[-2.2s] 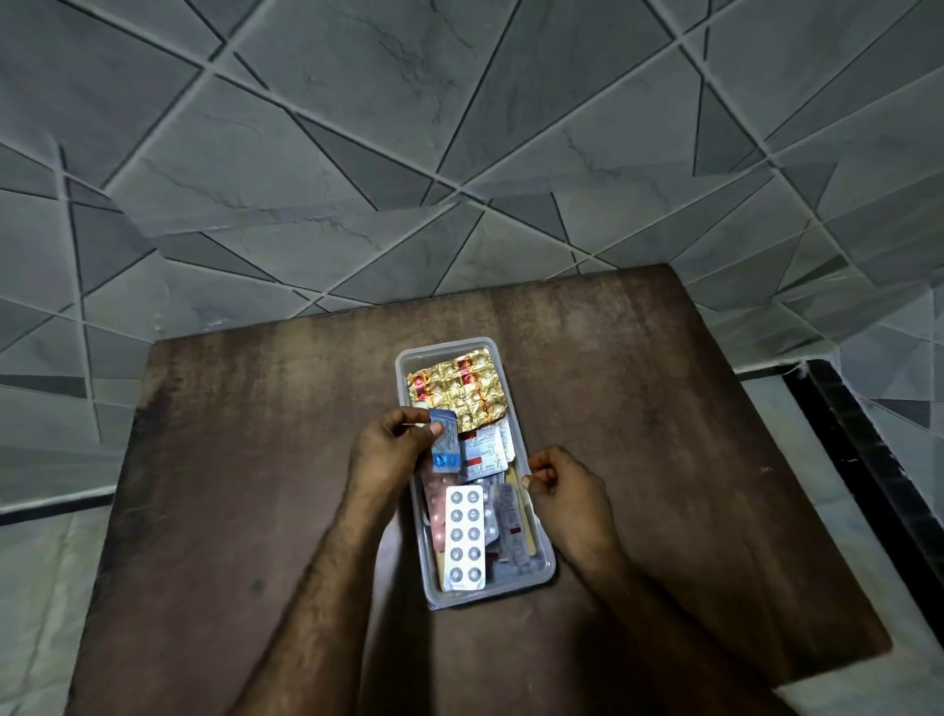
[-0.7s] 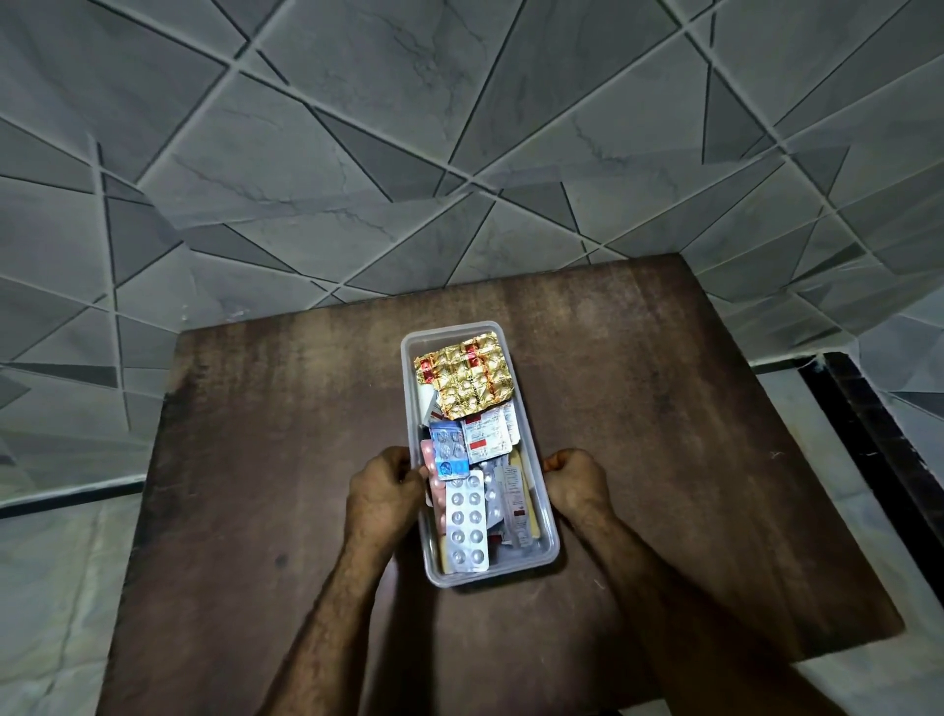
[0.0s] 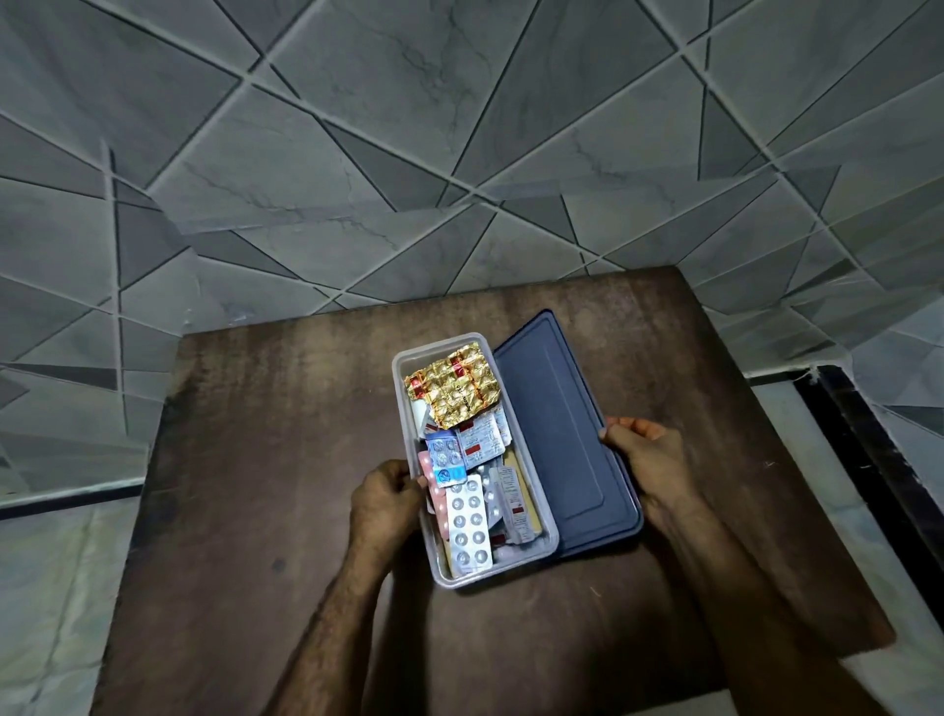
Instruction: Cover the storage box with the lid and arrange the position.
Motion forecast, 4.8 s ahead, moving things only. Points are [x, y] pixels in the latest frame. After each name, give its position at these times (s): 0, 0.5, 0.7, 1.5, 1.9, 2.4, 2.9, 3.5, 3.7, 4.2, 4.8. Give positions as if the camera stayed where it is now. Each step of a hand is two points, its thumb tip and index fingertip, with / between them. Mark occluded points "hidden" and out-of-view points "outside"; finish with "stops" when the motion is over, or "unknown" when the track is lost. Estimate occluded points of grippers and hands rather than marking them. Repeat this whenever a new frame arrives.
blue-grey plastic lid: [565, 435] [548, 417] [516, 410] [487, 444] [477, 454] stops
left hand: [425, 478]/[425, 477] [437, 445]/[419, 433] [506, 412]/[512, 427] [434, 444]/[433, 444] [418, 454]/[417, 450] [420, 462]/[418, 461] [429, 497]/[426, 487] [450, 576]/[438, 568] [449, 576]/[437, 568] [450, 571]/[434, 567] [474, 572]/[431, 568]
right hand: [596, 435]/[598, 431] [557, 424]/[563, 406] [516, 444]/[523, 422] [538, 470]/[543, 455] [530, 470]/[532, 448] [530, 472]/[528, 450] [532, 492]/[531, 459] [544, 546]/[549, 533] [545, 545]/[552, 536] [546, 547]/[552, 536] [512, 572]/[543, 538]

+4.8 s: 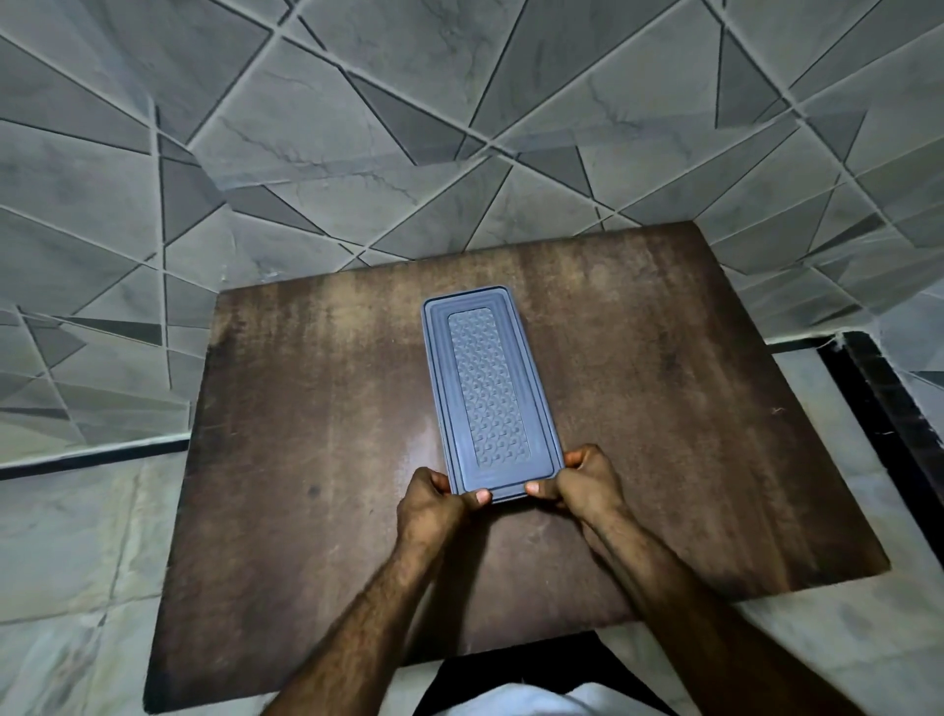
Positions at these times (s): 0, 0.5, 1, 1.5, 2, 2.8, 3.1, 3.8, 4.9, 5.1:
left hand: [488, 493]/[450, 490] [457, 441]/[450, 444] [456, 440]/[450, 442] [446, 399]/[444, 402] [442, 376]/[439, 378] [432, 336]/[435, 337] [433, 286]/[429, 298] [429, 319]/[431, 323] [453, 421]/[449, 421] [453, 421]/[444, 425]
right hand: [523, 493]/[553, 468] [540, 429]/[550, 427] [538, 428]/[549, 428] [524, 380]/[534, 380] [521, 362]/[530, 360] [511, 324]/[518, 323] [497, 283]/[509, 286] [499, 303]/[506, 308] [530, 400]/[536, 406] [531, 396]/[538, 408]

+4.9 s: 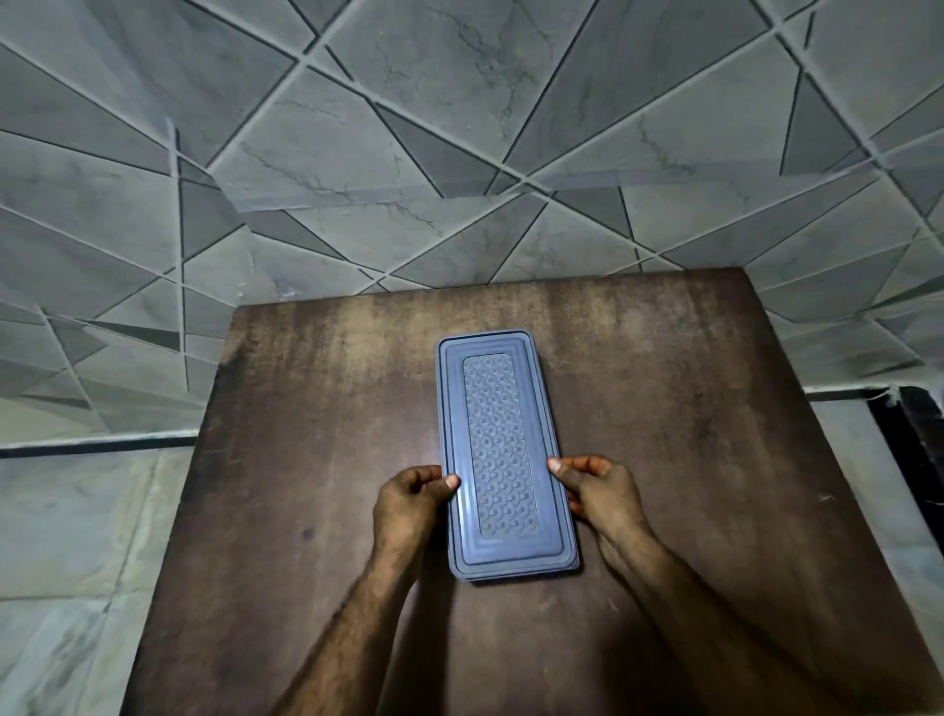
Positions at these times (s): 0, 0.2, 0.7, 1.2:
left hand: [459, 481]/[454, 479] [459, 480]/[449, 482] [471, 554]/[459, 546] [465, 562]/[444, 553]
right hand: [545, 465]/[551, 471] [546, 462]/[553, 473] [553, 522]/[564, 534] [558, 540]/[569, 549]

